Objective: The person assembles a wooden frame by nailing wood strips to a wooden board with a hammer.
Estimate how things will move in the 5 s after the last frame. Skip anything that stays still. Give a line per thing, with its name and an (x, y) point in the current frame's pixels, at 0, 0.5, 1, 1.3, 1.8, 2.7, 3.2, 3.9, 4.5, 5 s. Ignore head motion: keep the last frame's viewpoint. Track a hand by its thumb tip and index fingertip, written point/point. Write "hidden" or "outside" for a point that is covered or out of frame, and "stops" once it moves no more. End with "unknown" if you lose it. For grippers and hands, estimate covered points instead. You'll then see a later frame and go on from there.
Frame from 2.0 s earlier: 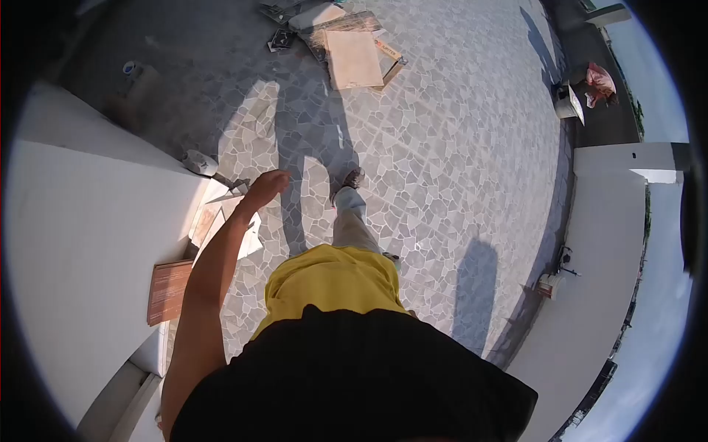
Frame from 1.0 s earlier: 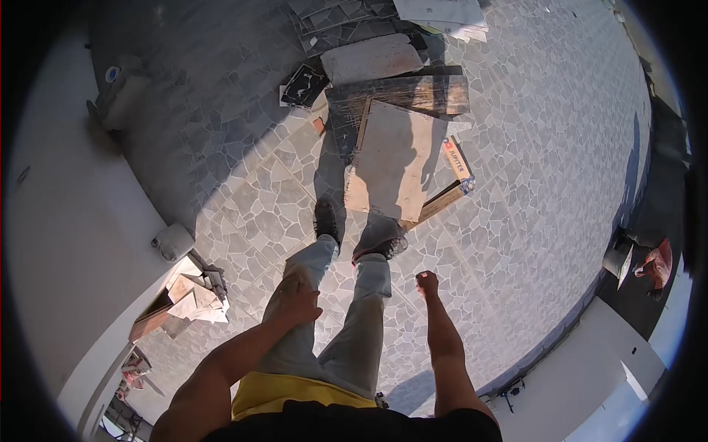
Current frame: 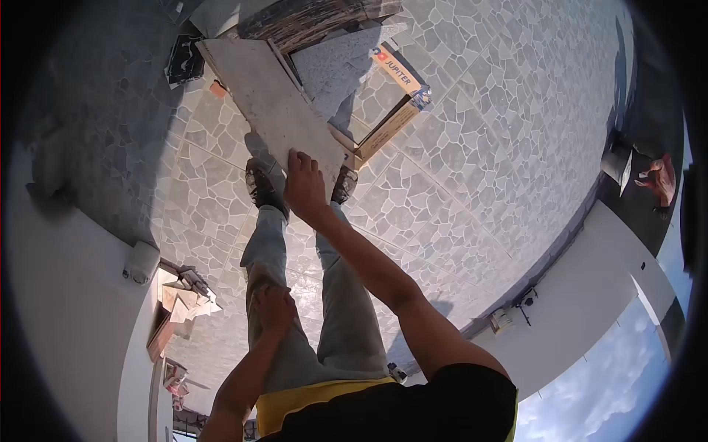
pale plywood board: (271, 105) (267, 108) (86, 201) hidden hidden hidden hidden hidden hidden hidden
left hand: (288, 297)/(287, 291) (259, 271)/(258, 267) (149, 171)/(135, 150) (76, 246)/(79, 184) unknown
right hand: (291, 175)/(295, 151) (288, 180)/(289, 156) (406, 177)/(413, 183) (397, 285)/(398, 252) unknown

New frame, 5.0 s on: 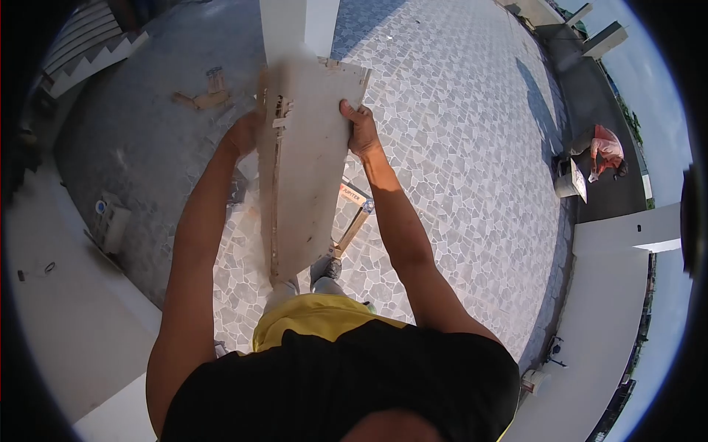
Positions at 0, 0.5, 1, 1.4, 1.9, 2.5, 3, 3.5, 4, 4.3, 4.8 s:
pale plywood board: (306, 166) (465, 199) (483, 218) (448, 244) (448, 344) (464, 400) (378, 393) outside outside outside outside
pale plywood offcut: hidden (160, 202) (240, 143) (292, 169) (292, 169) (292, 169) hidden hidden hidden hidden hidden
left hand: (262, 117)/(262, 110) (151, 212)/(138, 219) (224, 161)/(211, 159) (355, 200)/(357, 178) (434, 320)/(425, 330) (309, 149)/(300, 139) (391, 315)/(366, 329) outside outside outside outside
right hand: (344, 102)/(338, 101) (504, 214)/(503, 215) (498, 280)/(496, 273) (462, 320)/(465, 312) (466, 379)/(469, 375) (462, 431)/(470, 426) (358, 432)/(374, 427) outside outside outside outside

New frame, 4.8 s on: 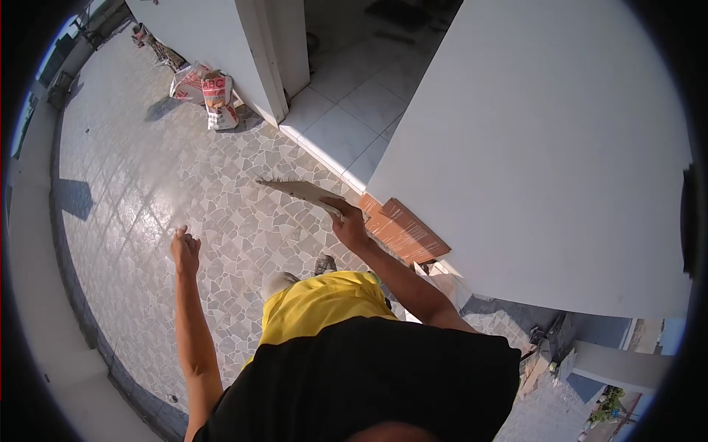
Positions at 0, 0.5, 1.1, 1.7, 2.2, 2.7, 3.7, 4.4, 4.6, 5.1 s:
pale plywood board: (304, 193) (377, 87) (410, 40) (406, 27) (412, 4) outside outside (420, 16) stops
left hand: (181, 228)/(189, 227) (224, 185)/(219, 194) (361, 9)/(357, 12) (377, 5)/(377, 12) outside outside (475, 10)/(476, 12) (418, 27)/(411, 20) stops
right hand: (330, 215)/(324, 199) (370, 65)/(376, 70) (434, 15)/(437, 20) (439, 15)/(440, 19) (474, 19)/(475, 22) (490, 10)/(490, 12) (486, 9)/(487, 11) (429, 15)/(429, 14) stops

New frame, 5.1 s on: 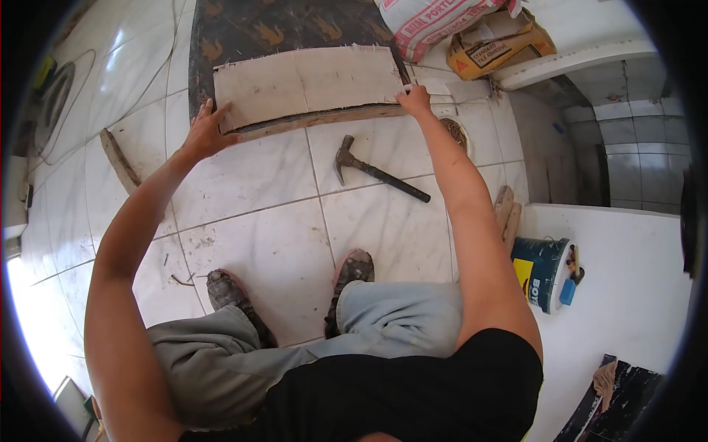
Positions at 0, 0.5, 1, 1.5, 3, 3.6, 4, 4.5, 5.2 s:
black-handled claw hammer: (378, 173) (378, 173) (378, 173) (378, 173) (426, 156) (418, 133) (423, 132) (462, 103) (417, 115)
left hand: (233, 133)/(227, 104) (227, 138)/(227, 114) (227, 137)/(228, 114) (197, 215)/(196, 214) (376, 88)/(378, 87) (376, 89)/(376, 82) (344, 88)/(333, 60) (337, 78)/(328, 53) (336, 78)/(326, 54)
right hand: (395, 94)/(404, 91) (395, 106)/(403, 92) (397, 106)/(404, 90) (423, 123)/(428, 110) (417, 162)/(417, 177) (410, 130)/(414, 147) (415, 130)/(418, 148) (447, 105)/(440, 123) (411, 114)/(407, 135)

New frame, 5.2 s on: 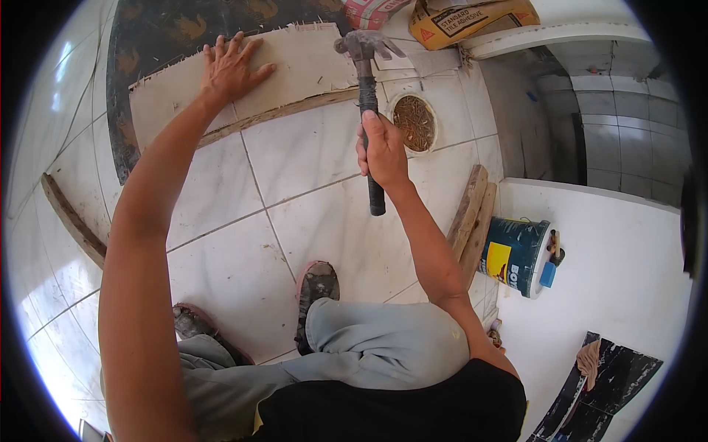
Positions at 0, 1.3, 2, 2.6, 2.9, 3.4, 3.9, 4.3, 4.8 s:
black-handled claw hammer: (370, 110) (351, 120) (312, 131) (247, 158) (243, 166) (206, 159) (241, 160) (239, 160) (213, 145)
small metal nail: hidden hidden (127, 298) (159, 126) (169, 135) (163, 136) (168, 140) stops
left hand: (269, 68)/(255, 40) (271, 65)/(256, 38) (126, 305)/(121, 305) (151, 138)/(152, 129) (159, 138)/(161, 133) (158, 144)/(157, 139) (148, 143)/(141, 89) (150, 128)/(137, 81) (147, 122)/(136, 80)
right hand: (361, 110)/(358, 136) (348, 116)/(353, 142) (293, 135)/(306, 160) (226, 170)/(248, 191) (223, 178)/(246, 199) (184, 181)/(215, 201) (222, 171)/(246, 193) (220, 173)/(243, 193) (187, 183)/(218, 200)

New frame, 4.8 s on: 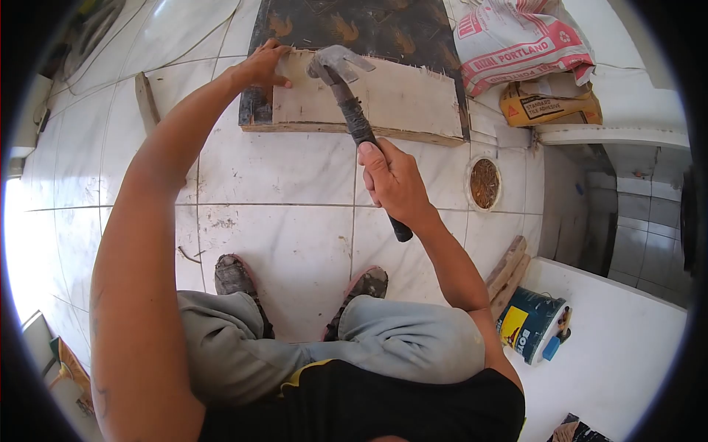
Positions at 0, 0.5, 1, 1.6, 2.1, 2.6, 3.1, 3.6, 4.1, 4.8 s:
black-handled claw hammer: (363, 133) (358, 125) (343, 143) (351, 143) (339, 89) (312, 91) (322, 85) (302, 90) (310, 91) (311, 104)
left hand: (286, 85)/(289, 45) (283, 84)/(292, 48) (280, 81)/(291, 44) (283, 86)/(292, 45) (273, 94)/(294, 59) (275, 87)/(293, 57) (275, 86)/(293, 57) unknown
right hand: (362, 147)/(366, 172) (347, 143)/(351, 163) (341, 143)/(349, 167) (350, 154)/(358, 165) (347, 102)/(345, 84) (332, 93)/(324, 88) (345, 82)/(328, 79) (327, 83)/(318, 86) (332, 84)/(325, 87) (324, 117)/(319, 115)

